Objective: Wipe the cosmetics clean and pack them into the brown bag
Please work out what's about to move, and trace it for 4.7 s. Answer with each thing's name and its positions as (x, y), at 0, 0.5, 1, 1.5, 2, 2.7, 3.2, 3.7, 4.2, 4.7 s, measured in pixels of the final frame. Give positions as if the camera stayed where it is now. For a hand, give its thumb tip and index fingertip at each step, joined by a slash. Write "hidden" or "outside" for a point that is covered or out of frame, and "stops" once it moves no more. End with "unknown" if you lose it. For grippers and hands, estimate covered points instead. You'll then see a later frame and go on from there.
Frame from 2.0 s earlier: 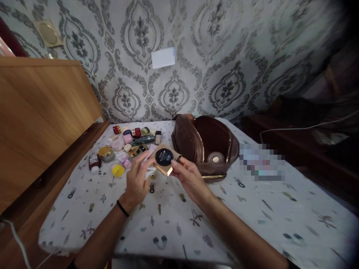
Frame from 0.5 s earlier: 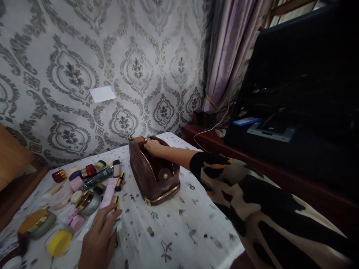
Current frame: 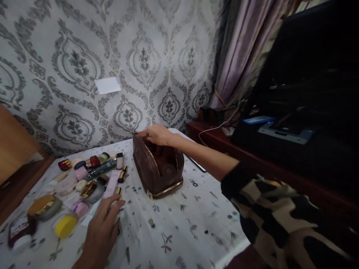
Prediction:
red faceted jar with rose-gold lid: (93, 161) (93, 161) (93, 161) (93, 161) (93, 161) (93, 161) hidden hidden hidden (80, 158)
white wipe: (118, 213) (116, 209) (114, 206) (106, 203) (104, 201) (76, 165) hidden hidden hidden (80, 174)
left hand: (112, 214)/(124, 203) (115, 213)/(125, 204) (109, 210)/(119, 199) (103, 207)/(109, 195) (101, 207)/(107, 195) (78, 167)/(79, 160) (89, 167)/(95, 155) (90, 168)/(93, 158) (91, 169)/(92, 162) (83, 161)/(74, 157)
right hand: (149, 138)/(148, 140) (126, 218)/(140, 225) (115, 197)/(122, 208) (113, 206)/(119, 216) (112, 209)/(119, 217) (113, 209)/(118, 218) (116, 210)/(118, 219) (115, 211)/(119, 219) stops

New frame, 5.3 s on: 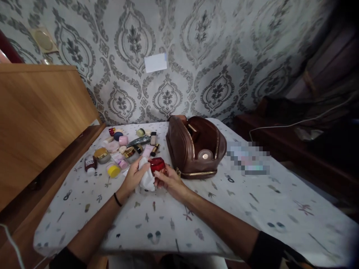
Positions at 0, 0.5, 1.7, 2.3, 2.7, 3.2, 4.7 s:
right hand: (155, 172)/(155, 169) (156, 166)/(153, 169) (158, 167)/(154, 169) (155, 171)/(152, 172) (158, 166)/(153, 171) (161, 160)/(156, 171) (162, 160)/(156, 172)

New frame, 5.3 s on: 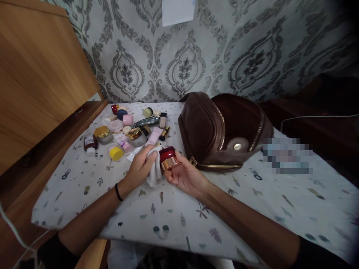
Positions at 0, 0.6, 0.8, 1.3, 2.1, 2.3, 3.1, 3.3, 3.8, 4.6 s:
white wipe: (154, 167) (154, 166) (153, 166) (155, 165) (153, 166) (154, 166) (157, 167) (156, 166) (158, 164) (158, 153)
left hand: (157, 152)/(160, 153) (158, 154)/(158, 154) (154, 151)/(155, 151) (159, 155)/(157, 152) (158, 154)/(157, 154) (159, 154)/(158, 154) (161, 157)/(161, 154) (161, 156)/(159, 155) (162, 157)/(160, 155) (156, 155)/(164, 146)
right hand: (173, 149)/(164, 159) (171, 150)/(164, 159) (170, 153)/(163, 159) (173, 148)/(163, 159) (171, 151)/(162, 159) (173, 149)/(165, 155) (174, 148)/(167, 154) (175, 149)/(167, 155) (174, 148)/(169, 154) (169, 161)/(164, 153)

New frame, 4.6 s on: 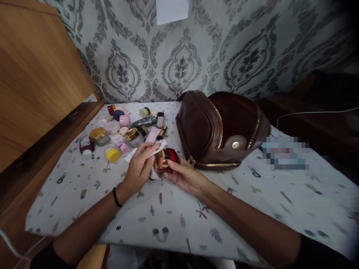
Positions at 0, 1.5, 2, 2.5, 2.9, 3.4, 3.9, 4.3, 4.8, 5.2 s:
red faceted jar with rose-gold lid: (167, 160) (165, 157) (164, 160) (161, 164) (161, 167) (163, 165) (166, 162) (171, 160) stops
white wipe: (155, 153) (160, 153) (150, 174) (149, 178) (150, 181) (151, 180) (152, 179) (151, 182) (155, 182) (151, 178)
left hand: (153, 155)/(162, 146) (151, 160)/(165, 152) (149, 157)/(158, 149) (153, 148)/(161, 156) (159, 155)/(162, 155) (161, 160)/(160, 152) (163, 160)/(162, 150) (163, 159)/(168, 155) (163, 159)/(167, 155) (159, 156)/(157, 152)
right hand: (166, 161)/(162, 153) (163, 165)/(164, 148) (159, 174)/(163, 149) (159, 175)/(161, 152) (162, 173)/(158, 155) (155, 177)/(160, 154) (159, 171)/(170, 148) (160, 170)/(176, 145) (161, 169)/(171, 144) (161, 167)/(168, 147)

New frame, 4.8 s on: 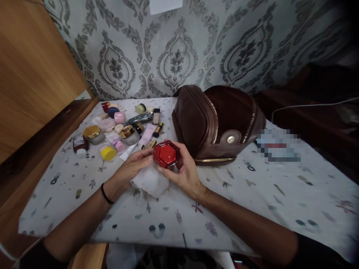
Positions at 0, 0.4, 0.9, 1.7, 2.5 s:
red faceted jar with rose-gold lid: (166, 155) (164, 155) (165, 159) (162, 163) (163, 161)
white wipe: (150, 179) (147, 175) (157, 158) (155, 160) hidden
left hand: (158, 156)/(162, 151) (154, 153)/(152, 149) (159, 164)/(165, 153) (160, 166)/(165, 151) (162, 165)/(153, 170)
right hand: (156, 166)/(166, 141) (156, 164)/(164, 143) (158, 169)/(157, 149) (158, 169)/(156, 157) (160, 167)/(159, 150)

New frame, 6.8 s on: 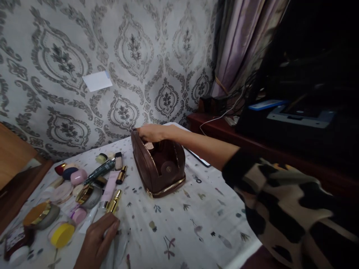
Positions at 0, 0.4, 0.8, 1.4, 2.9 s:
white wipe: (119, 235) (118, 236) (114, 246) (109, 250) (88, 223)
left hand: (116, 221)/(114, 236) (118, 221)/(115, 235) (119, 219)/(114, 235) (117, 219)/(113, 236) (93, 193)/(86, 187)
right hand: (143, 139)/(145, 142) (167, 148)/(173, 134) (175, 158)/(167, 146) (160, 180)/(152, 171) (116, 214)/(109, 211)

